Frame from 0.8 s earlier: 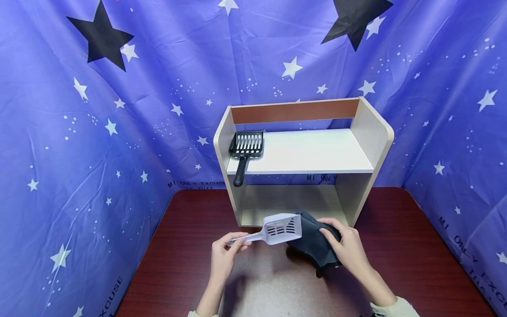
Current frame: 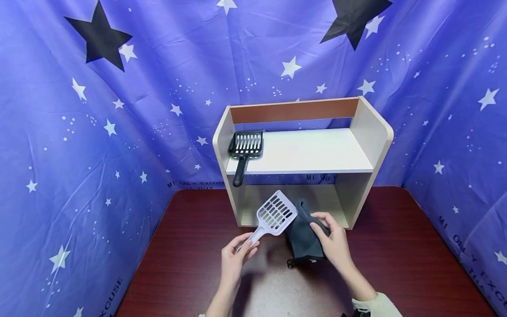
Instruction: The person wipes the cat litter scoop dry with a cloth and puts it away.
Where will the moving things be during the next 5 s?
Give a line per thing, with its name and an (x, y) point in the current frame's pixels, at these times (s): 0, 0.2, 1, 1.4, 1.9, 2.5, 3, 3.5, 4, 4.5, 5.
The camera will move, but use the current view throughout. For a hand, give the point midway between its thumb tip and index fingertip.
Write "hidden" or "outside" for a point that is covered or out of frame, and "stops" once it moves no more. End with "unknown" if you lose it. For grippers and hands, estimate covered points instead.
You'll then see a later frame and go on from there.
dark gray and yellow cloth: (304, 233) (304, 231) (299, 227) (296, 235) (290, 242) (288, 251) (290, 257) (302, 234) (303, 232) (298, 244) (297, 259)
left hand: (255, 240) (259, 242) (275, 248) (275, 244) (273, 241) (274, 242) (267, 240) (267, 241) (276, 246) (274, 242) (275, 241)
right hand: (315, 220) (315, 218) (309, 214) (303, 223) (297, 230) (290, 239) (293, 243) (315, 218) (311, 217) (302, 230) (296, 244)

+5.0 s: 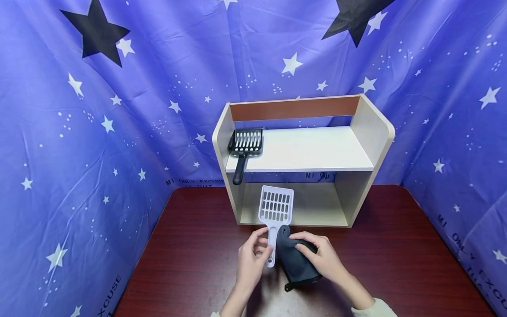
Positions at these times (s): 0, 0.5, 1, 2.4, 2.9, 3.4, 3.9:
pale lavender litter scoop: (275, 216) (271, 210) (273, 202) (277, 185) (280, 174) (280, 166) (278, 162)
dark gray and yellow cloth: (297, 258) (306, 263) (324, 262) (353, 255) stops
left hand: (275, 240) (272, 234) (271, 228) (274, 211) (276, 198) (278, 188) (281, 183)
right hand: (296, 243) (311, 246) (332, 244) (377, 241) (381, 242) stops

